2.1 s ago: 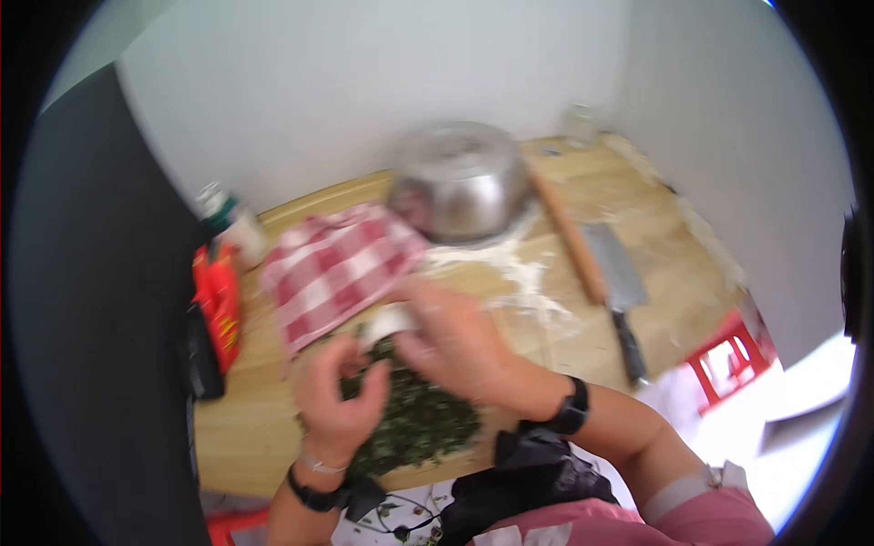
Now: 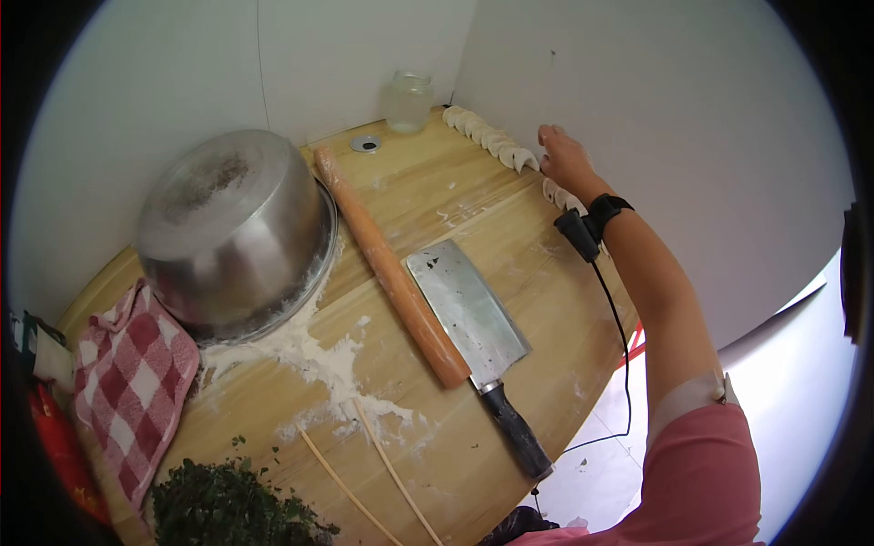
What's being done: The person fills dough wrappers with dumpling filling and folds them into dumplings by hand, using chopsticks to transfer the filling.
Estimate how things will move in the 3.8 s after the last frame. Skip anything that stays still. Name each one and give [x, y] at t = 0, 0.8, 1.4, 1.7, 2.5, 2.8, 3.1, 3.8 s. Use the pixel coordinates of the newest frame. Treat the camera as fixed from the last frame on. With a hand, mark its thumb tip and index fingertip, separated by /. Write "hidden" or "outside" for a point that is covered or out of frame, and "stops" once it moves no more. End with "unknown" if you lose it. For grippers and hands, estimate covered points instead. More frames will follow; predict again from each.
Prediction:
red and white checkered towel: [131, 382] [131, 382] [131, 382] [131, 382] [100, 348] [117, 349] [126, 331] [100, 327]
right hand: [547, 155]/[545, 143] outside [427, 533]/[434, 527] [428, 535]/[435, 530] [428, 536]/[437, 535] [434, 539]/[439, 536] [433, 541]/[439, 538] [431, 545]/[441, 540]

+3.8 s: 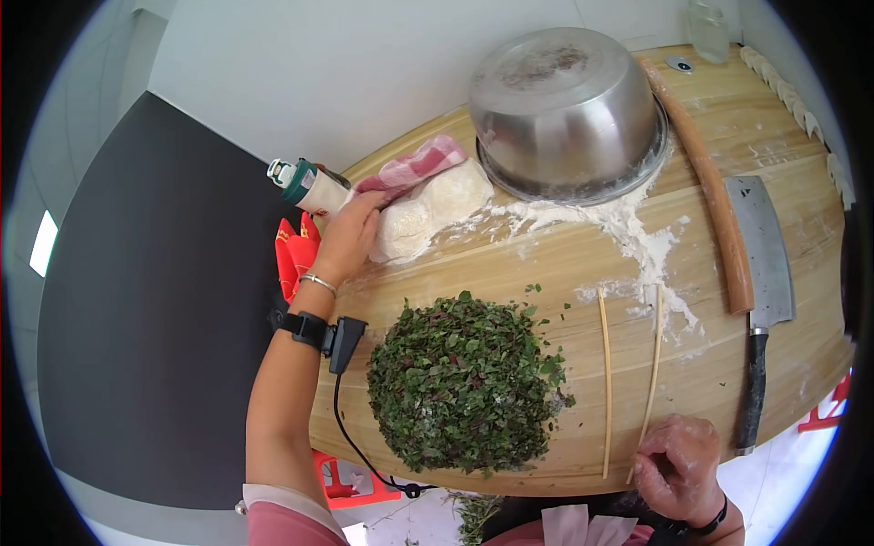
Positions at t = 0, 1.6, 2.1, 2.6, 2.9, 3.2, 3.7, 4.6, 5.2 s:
stack of round dough wrappers: [403, 228] [407, 229] [407, 227] [409, 224] [409, 227] [383, 199] [392, 205] [565, 277] [581, 292]
left hand: [379, 218]/[384, 202] [389, 246]/[387, 233] [393, 241]/[392, 226] [389, 224]/[398, 206] [393, 242]/[406, 219] [377, 199]/[379, 187] [371, 179]/[383, 172] [559, 261]/[557, 240] [360, 188]/[355, 189]

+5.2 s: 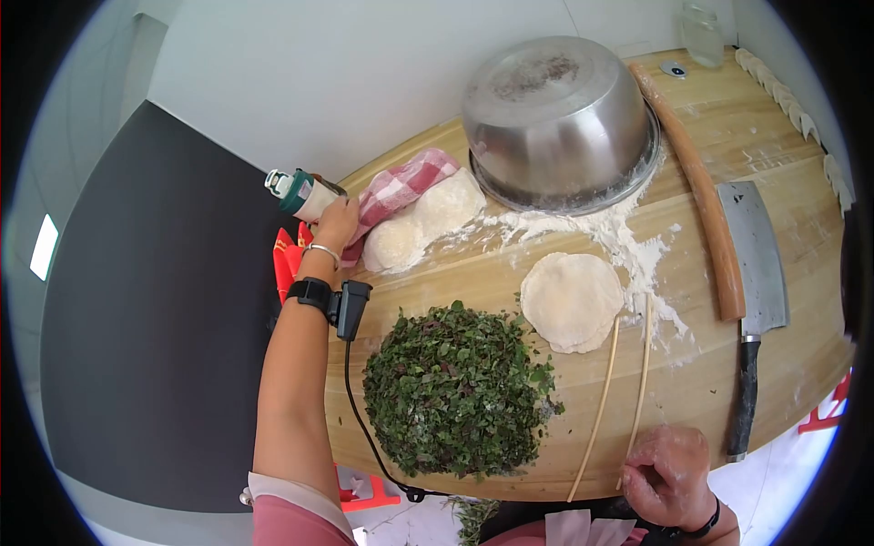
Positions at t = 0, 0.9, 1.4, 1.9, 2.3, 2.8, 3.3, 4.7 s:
red and white checkered towel: [396, 190] [422, 219] [437, 229] [430, 224] [422, 215] [412, 223] stops
left hand: [356, 197]/[351, 199] [409, 284]/[419, 265] [408, 207]/[412, 193] [373, 247]/[379, 229] [384, 279]/[374, 273] [358, 320]/[357, 302] [252, 396]/[257, 387] [312, 544]/[358, 544]
right hand: [625, 469]/[635, 467] [625, 469]/[634, 468] [627, 468]/[635, 466] [628, 467]/[635, 469] [628, 465]/[636, 467] [625, 458]/[631, 458] [591, 496]/[600, 497] [543, 531]/[541, 528]

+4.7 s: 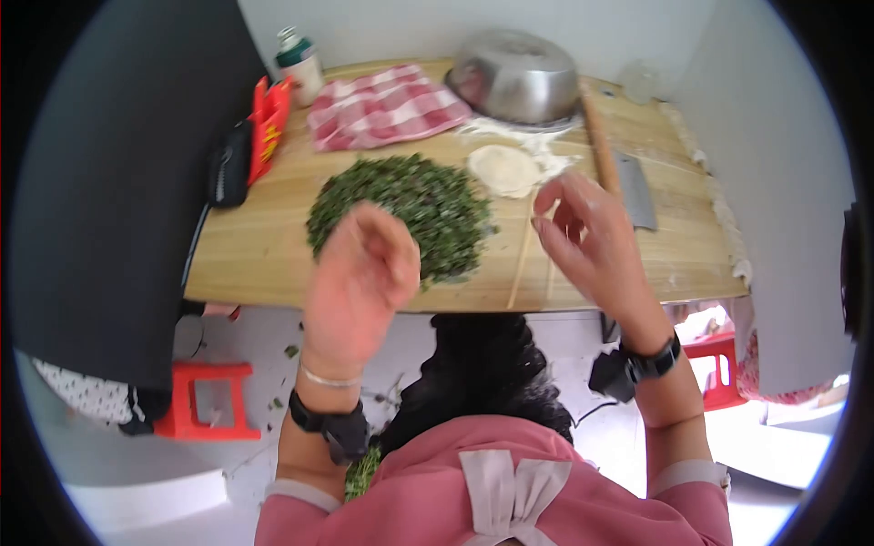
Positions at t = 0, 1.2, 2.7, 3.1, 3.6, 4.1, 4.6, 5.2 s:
single round dough wrapper: hidden [499, 164] [503, 205] [471, 236] [313, 226] [385, 231] [418, 231] [391, 222]
pinch of chopped green filling: hidden hidden hidden hidden hidden [467, 234] [459, 194] [394, 224]
left hand: [341, 228]/[390, 238] [506, 313]/[514, 302] [447, 212]/[447, 201] [400, 211]/[471, 200] [278, 225]/[296, 200] [342, 224]/[382, 200] [379, 222]/[412, 198] [348, 215]/[388, 190]
right hand: [546, 225]/[549, 211] [508, 159]/[514, 162] [504, 193]/[508, 198] [506, 138]/[496, 162] [484, 218]/[491, 211] [469, 251]/[473, 230] [469, 205]/[469, 195] [479, 258]/[496, 225]

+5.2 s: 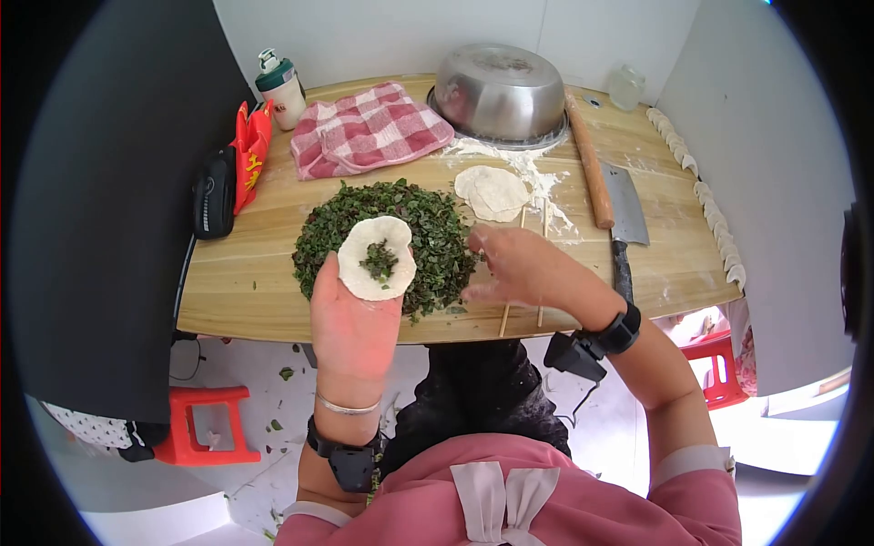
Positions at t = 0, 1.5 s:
single round dough wrapper: [377, 258] [407, 266]
pinch of chopped green filling: [380, 261] [406, 264]
left hand: [333, 253]/[373, 225] [363, 256]/[403, 228]
right hand: [468, 288]/[484, 254] [430, 247]/[422, 241]

